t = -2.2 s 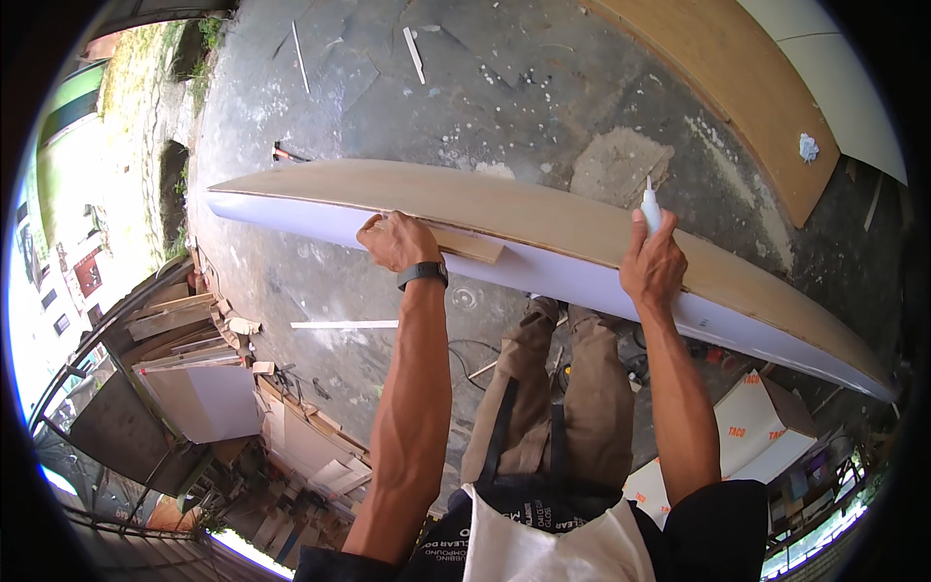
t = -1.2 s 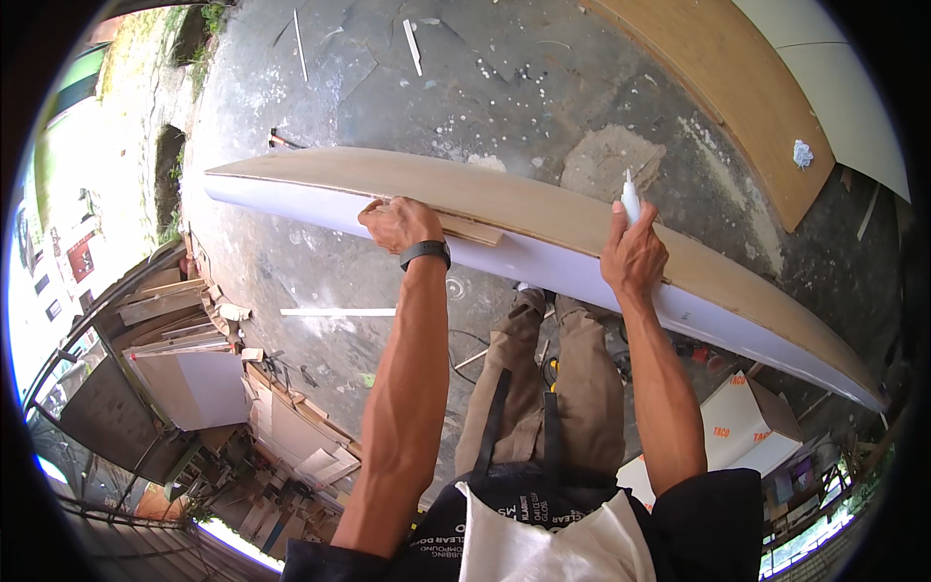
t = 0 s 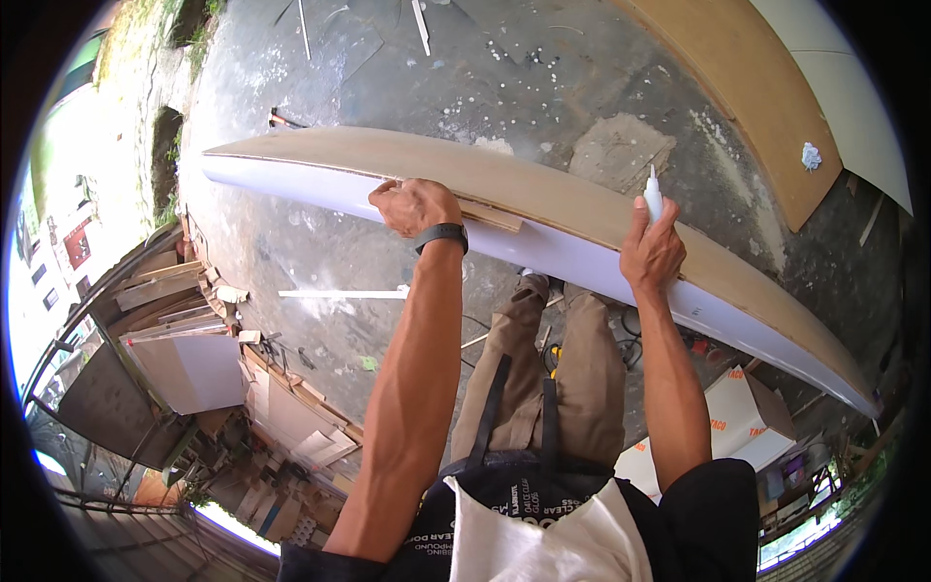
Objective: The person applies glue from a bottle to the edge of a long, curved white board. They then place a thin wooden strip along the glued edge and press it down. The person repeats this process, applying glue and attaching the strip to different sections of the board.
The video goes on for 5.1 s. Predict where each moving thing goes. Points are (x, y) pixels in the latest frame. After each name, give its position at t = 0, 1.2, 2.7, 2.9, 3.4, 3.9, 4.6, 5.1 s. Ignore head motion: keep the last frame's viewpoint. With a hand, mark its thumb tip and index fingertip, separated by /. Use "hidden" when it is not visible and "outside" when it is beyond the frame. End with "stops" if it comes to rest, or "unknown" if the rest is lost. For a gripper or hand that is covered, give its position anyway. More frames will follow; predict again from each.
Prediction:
small white glue bottle: (653, 196) (489, 163) (516, 184) (508, 198) (505, 201) (497, 201) (511, 193) (533, 182)
right hand: (638, 201)/(657, 202) (470, 203)/(485, 165) (510, 193)/(512, 183) (505, 208)/(508, 190) (504, 212)/(504, 195) (509, 212)/(506, 198) (518, 201)/(515, 183) (534, 194)/(527, 179)

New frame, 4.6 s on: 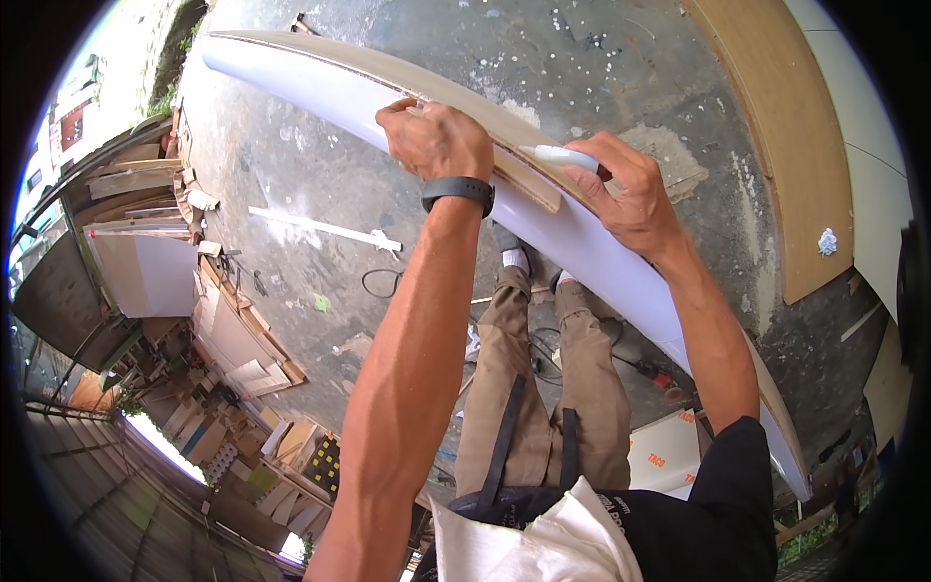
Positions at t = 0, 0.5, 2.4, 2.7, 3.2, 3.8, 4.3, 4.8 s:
small white glue bottle: (564, 159) (594, 155) (699, 211) (684, 207) stops
right hand: (571, 170)/(571, 149) (593, 168)/(587, 149) (685, 215)/(698, 207) (674, 214)/(691, 204) stops

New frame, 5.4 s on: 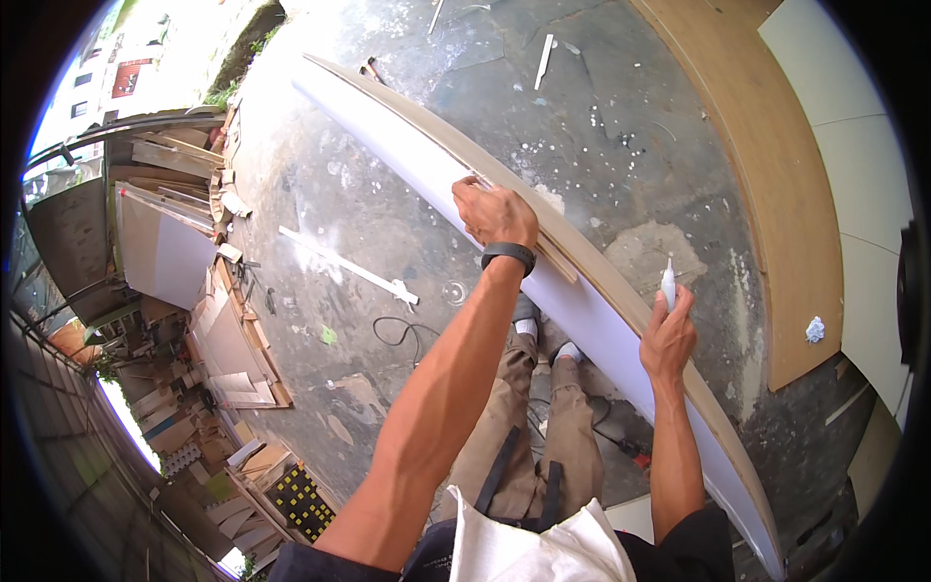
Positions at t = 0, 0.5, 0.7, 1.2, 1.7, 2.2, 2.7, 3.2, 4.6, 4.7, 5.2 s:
small white glue bottle: (668, 285) (667, 284) (666, 283) (667, 280) (667, 280) (668, 283) (670, 285) (671, 287) (661, 300) (662, 294) (635, 243)
short flat plywood strip: (545, 249) (541, 247) (535, 243) (520, 241) (521, 274) (513, 287) (525, 252) (527, 249) (534, 247) stops
left hand: (491, 188)/(474, 183) (486, 184)/(468, 180) (485, 183)/(462, 180) (481, 191)/(458, 179) (498, 230)/(481, 210) (524, 251)/(520, 231) (522, 257)/(516, 245) (523, 256)/(517, 245) (529, 258)/(519, 247) (530, 261)/(522, 248) (530, 272)/(527, 253)
right hand: (662, 294)/(673, 288) (660, 293)/(671, 286) (659, 292)/(672, 285) (658, 291)/(670, 283) (658, 291)/(671, 284) (661, 293)/(674, 285) (662, 293)/(674, 287) (664, 295)/(675, 289) (650, 304)/(662, 299) (651, 298)/(662, 295) (622, 243)/(639, 249)

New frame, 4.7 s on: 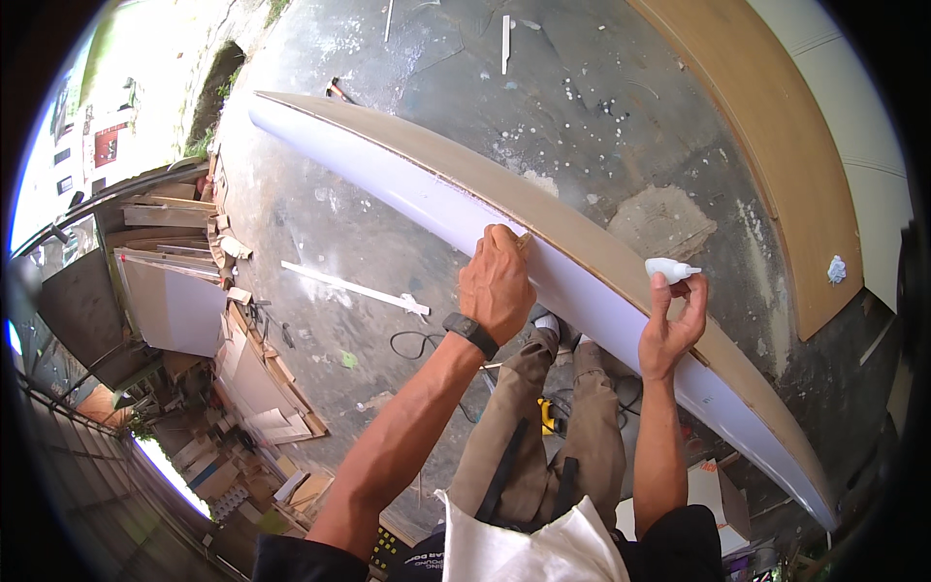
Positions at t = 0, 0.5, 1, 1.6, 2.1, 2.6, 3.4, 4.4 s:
small white glue bottle: (669, 269) (625, 216) (660, 221) (331, 272) (328, 276) (330, 246) (307, 217) (324, 233)
short flat plywood strip: (524, 242) (530, 242) (468, 314) (346, 283) (342, 290) (340, 264) (317, 235) (331, 253)
left hand: (519, 258)/(508, 247) (522, 269)/(515, 250) (530, 271)/(522, 256) (356, 288)/(356, 268) (351, 281)/(351, 273) (346, 255)/(347, 251) (322, 225)/(321, 223) (338, 244)/(339, 242)
right hand: (658, 276)/(670, 270) (617, 220)/(637, 223) (662, 223)/(680, 227) (360, 282)/(365, 271) (359, 269)/(367, 250) (431, 208)/(453, 203) (379, 111)/(392, 98) (446, 195)/(448, 183)

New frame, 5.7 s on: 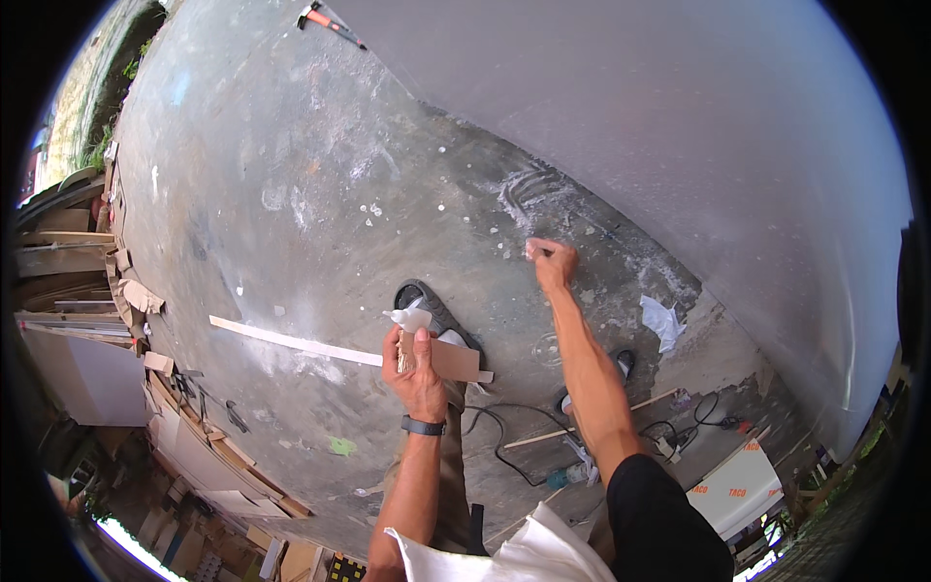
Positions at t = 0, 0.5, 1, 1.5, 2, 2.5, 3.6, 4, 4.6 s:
small white glue bottle: (410, 319) (818, 447) (656, 294) (593, 242) (587, 247) (587, 246) hidden hidden hidden
short flat plywood strip: (441, 359) (754, 449) (646, 340) (619, 318) (597, 302) (593, 332) (868, 343) stops
clump of white shavings: (534, 250) (777, 424) (762, 457) (773, 420) (778, 420) (796, 447) hidden hidden hidden
left hand: (428, 329)/(416, 319) (773, 430)/(772, 414) (631, 296)/(617, 288) (587, 244)/(580, 239) (576, 252)/(568, 244) (568, 290)/(556, 289) (876, 311)/(872, 291) (885, 314)/(865, 294) (889, 319)/(873, 302)
right hand: (536, 247)/(536, 240) (777, 428)/(783, 417) (760, 461)/(766, 452) (771, 429)/(780, 415) (776, 426)/(781, 416) (796, 453)/(803, 439) unknown

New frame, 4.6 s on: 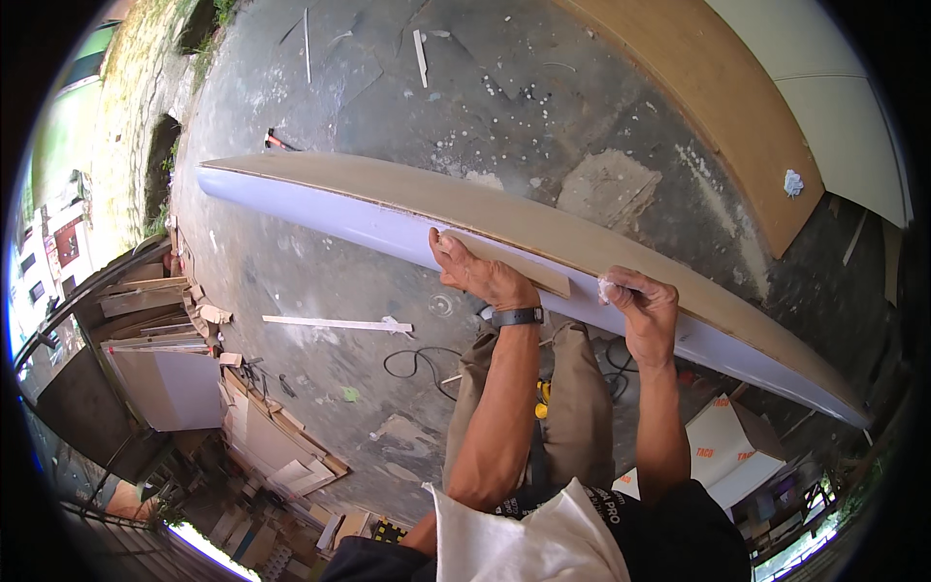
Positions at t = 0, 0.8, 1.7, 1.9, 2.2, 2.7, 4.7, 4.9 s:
short flat plywood strip: (509, 262) (510, 264) (511, 264) (503, 252) (482, 247) (509, 263) (518, 263) (519, 262)
clump of white shavings: (607, 290) (597, 268) (552, 255) hidden hidden hidden hidden hidden
left hand: (461, 236)/(444, 230) (429, 247)/(446, 230) (432, 246)/(445, 237) (434, 242)/(445, 234) stops
right hand: (608, 290)/(607, 278) (597, 267)/(593, 256) (550, 257)/(547, 249) (537, 254)/(527, 245) (521, 256)/(510, 251) (507, 243)/(496, 241) (481, 234)/(458, 231) (485, 233)/(461, 232)

